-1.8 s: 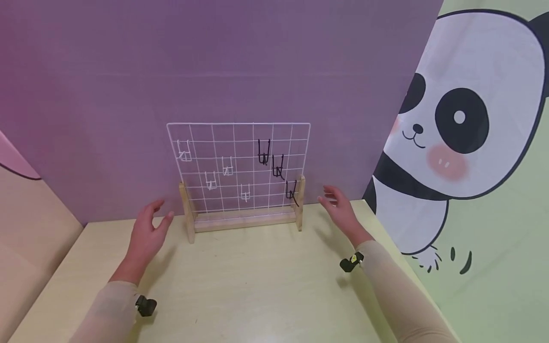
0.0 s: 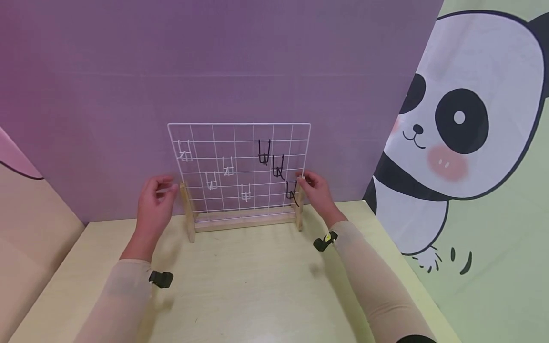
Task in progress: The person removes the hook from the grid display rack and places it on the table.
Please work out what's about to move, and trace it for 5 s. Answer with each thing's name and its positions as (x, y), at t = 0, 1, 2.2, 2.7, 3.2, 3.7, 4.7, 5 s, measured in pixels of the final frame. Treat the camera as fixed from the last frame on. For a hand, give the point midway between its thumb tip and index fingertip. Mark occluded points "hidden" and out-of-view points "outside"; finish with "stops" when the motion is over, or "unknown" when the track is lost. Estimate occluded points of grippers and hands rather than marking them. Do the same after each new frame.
white wire hook: (185, 153) (185, 153) (185, 150) (183, 149) (182, 167) (187, 179) (199, 204) (202, 210)
left hand: (170, 181) (174, 157) (178, 154) (175, 155) (175, 172) (178, 187) (189, 211) (191, 215)

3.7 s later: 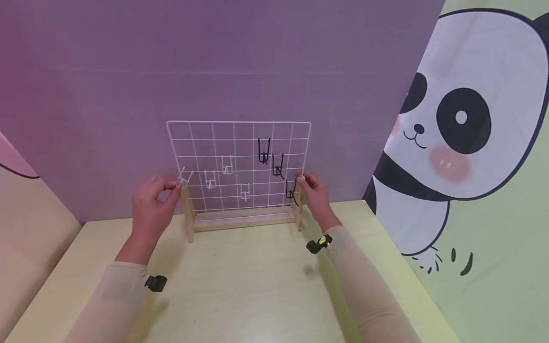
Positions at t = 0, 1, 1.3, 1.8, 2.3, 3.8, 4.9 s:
white wire hook: (185, 178) (197, 203) (201, 209) (205, 217) (207, 225) (207, 233) (205, 234)
left hand: (176, 186) (187, 210) (190, 215) (194, 224) (195, 230) (199, 241) (197, 244)

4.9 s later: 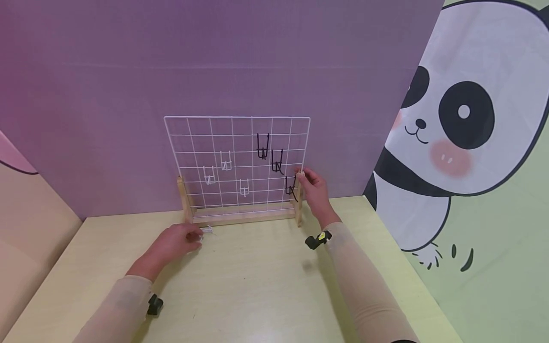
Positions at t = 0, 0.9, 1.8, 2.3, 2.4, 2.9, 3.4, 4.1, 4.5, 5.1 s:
left hand: (197, 240) (196, 210) (205, 183) (206, 183) (206, 184) (205, 183) (202, 176) (200, 175) (200, 180) (203, 188)

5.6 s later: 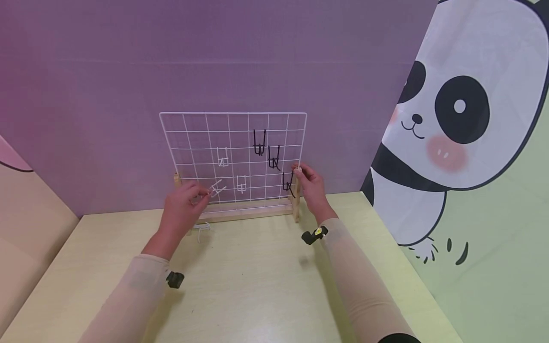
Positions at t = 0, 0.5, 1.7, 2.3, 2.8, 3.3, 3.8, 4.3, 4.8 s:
white wire hook: (216, 190) (221, 199) (225, 216) (224, 225) (224, 226) (223, 225) stops
left hand: (205, 195) (210, 205) (212, 218) (213, 224) (213, 226) (214, 230) stops

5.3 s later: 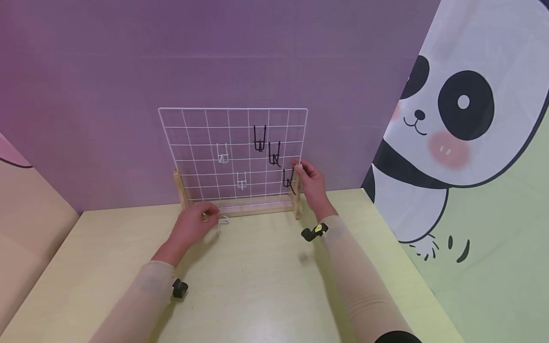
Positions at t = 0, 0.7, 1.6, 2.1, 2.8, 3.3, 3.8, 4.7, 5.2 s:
white wire hook: (223, 156) (223, 156) (223, 156) (223, 155) (220, 149) (218, 152) (217, 160) (217, 175) (221, 180)
left hand: (213, 214) (209, 176) (217, 162) (217, 159) (213, 154) (211, 157) (208, 165) (206, 178) (209, 185)

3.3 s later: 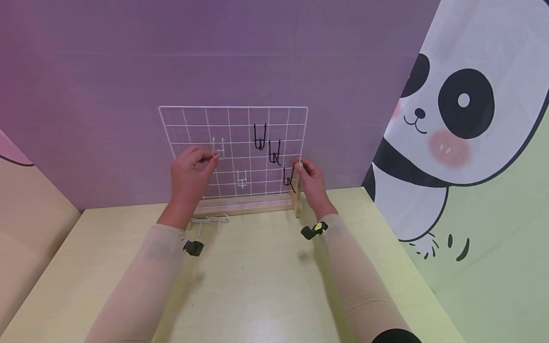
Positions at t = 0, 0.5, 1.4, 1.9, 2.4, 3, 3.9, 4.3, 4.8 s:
white wire hook: (218, 151) (217, 159) (218, 173) (221, 179) (225, 189) (233, 195) (240, 204) (242, 207) (242, 211)
left hand: (211, 156) (209, 164) (207, 177) (209, 184) (212, 191) (220, 198) (229, 207) (230, 210) (230, 214)

